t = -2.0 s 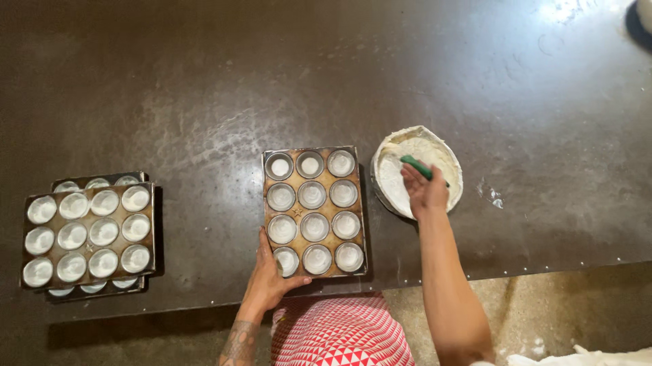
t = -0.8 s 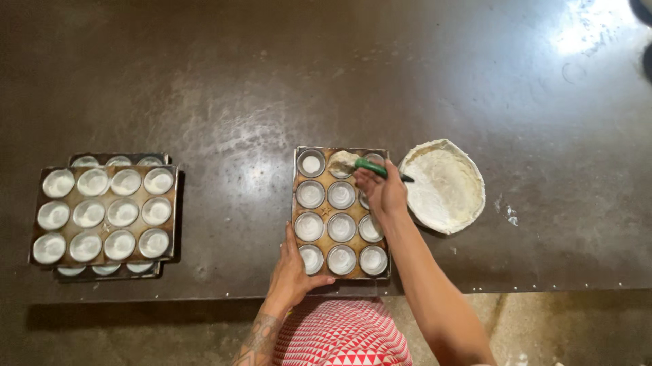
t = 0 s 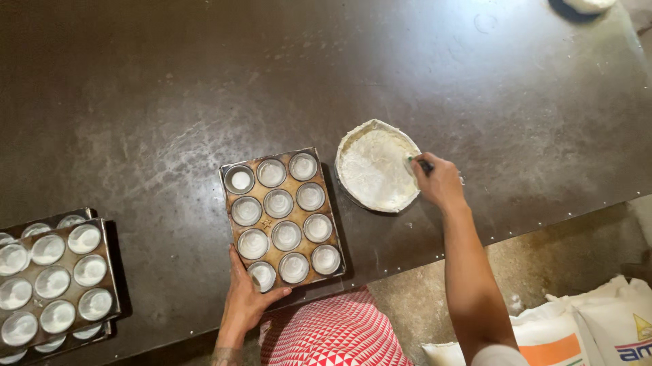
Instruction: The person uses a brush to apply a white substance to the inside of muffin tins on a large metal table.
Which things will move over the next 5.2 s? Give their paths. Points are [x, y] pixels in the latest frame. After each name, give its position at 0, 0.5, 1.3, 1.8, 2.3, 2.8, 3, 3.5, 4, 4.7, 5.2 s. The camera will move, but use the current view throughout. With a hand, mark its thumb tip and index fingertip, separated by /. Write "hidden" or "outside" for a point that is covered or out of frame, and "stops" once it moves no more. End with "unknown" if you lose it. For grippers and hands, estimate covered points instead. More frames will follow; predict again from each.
green-handled pastry brush: [419, 163] [366, 186] [260, 160] [332, 243] [339, 234] [399, 187] [399, 186] [346, 215] [336, 230] [317, 245] [329, 262]
greased twelve-cup muffin tin: [282, 220] [282, 220] [282, 220] [282, 220] [294, 215] [233, 222] [119, 266] [21, 282] [4, 290] stops
left hand: [290, 291]/[226, 245] [293, 293]/[230, 249] [294, 291]/[231, 244] [296, 290]/[232, 247] [265, 274]/[249, 266] [192, 297]/[190, 285] [87, 346]/[93, 334] outside/[6, 333] [61, 336]/[62, 332] [84, 319]/[69, 311] [56, 342]/[61, 336]
right hand: [412, 159]/[417, 157] [384, 187]/[374, 180] [258, 143]/[256, 154] [360, 238]/[342, 236] [363, 228]/[343, 228] [439, 193]/[413, 186] [434, 195]/[415, 189] [374, 220]/[364, 211] [360, 235]/[351, 226] [338, 253]/[330, 240] [352, 272]/[338, 257]

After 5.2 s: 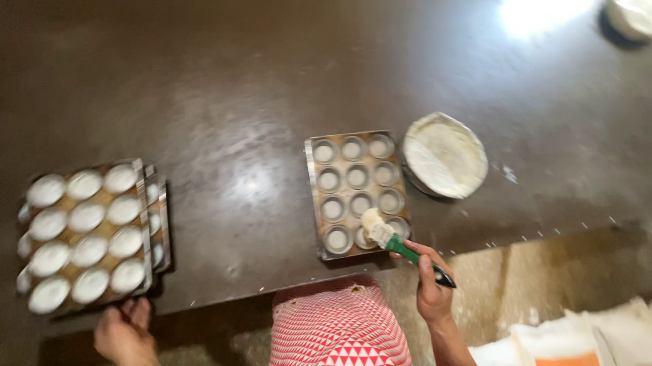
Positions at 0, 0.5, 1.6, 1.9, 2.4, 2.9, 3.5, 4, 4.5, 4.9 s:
green-handled pastry brush: [399, 246] [441, 233] [476, 166] [490, 174] [431, 266] [395, 232] [501, 237] [492, 179] [524, 202] [429, 259]
left hand: [112, 306]/[115, 302] [332, 263]/[285, 224] [343, 266]/[283, 233] [349, 268]/[291, 232] [346, 270]/[291, 229] [342, 268]/[290, 226] [339, 266]/[290, 224] [338, 266]/[286, 226] [347, 272]/[294, 232] [348, 271]/[293, 230]
right hand: [424, 256]/[407, 242] [450, 235]/[443, 231] [473, 171]/[474, 165] [506, 170]/[492, 171] [449, 287]/[437, 268] [398, 216]/[392, 230] [517, 243]/[511, 237] [484, 174]/[487, 174] [558, 205]/[535, 201] [446, 286]/[434, 266]

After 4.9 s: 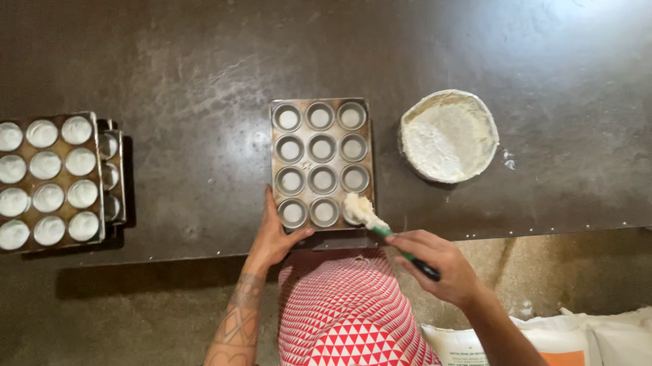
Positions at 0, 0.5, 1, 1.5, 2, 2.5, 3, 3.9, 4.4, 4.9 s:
green-handled pastry brush: [385, 233] [312, 211] [398, 219] [481, 161] [482, 168] [311, 232] [313, 197] [470, 184] [497, 154] [372, 202]
right hand: [397, 262]/[389, 240] [302, 214]/[310, 212] [433, 230]/[409, 217] [480, 161]/[486, 154] [506, 170]/[491, 170] [334, 259]/[313, 239] [312, 183]/[309, 194] [472, 190]/[475, 183] [512, 147]/[500, 150] [389, 232]/[374, 212]

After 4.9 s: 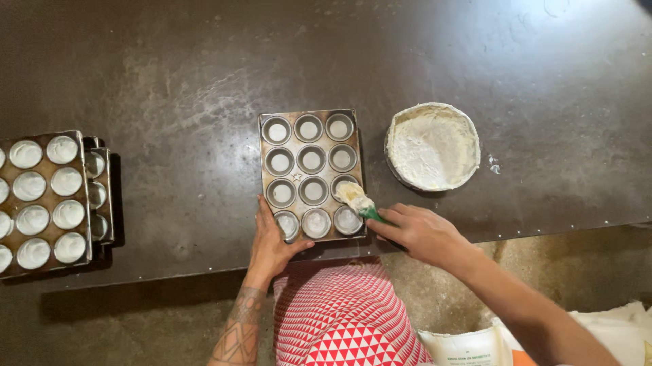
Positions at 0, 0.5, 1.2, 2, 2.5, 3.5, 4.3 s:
green-handled pastry brush: [369, 210] [365, 181] [470, 175] [391, 214] [316, 198] [328, 195] [318, 197]
right hand: [386, 239]/[371, 220] [377, 166]/[365, 176] [471, 179]/[475, 172] [421, 215]/[406, 212] [323, 217]/[316, 204] [342, 191]/[332, 191] [353, 230]/[318, 211]

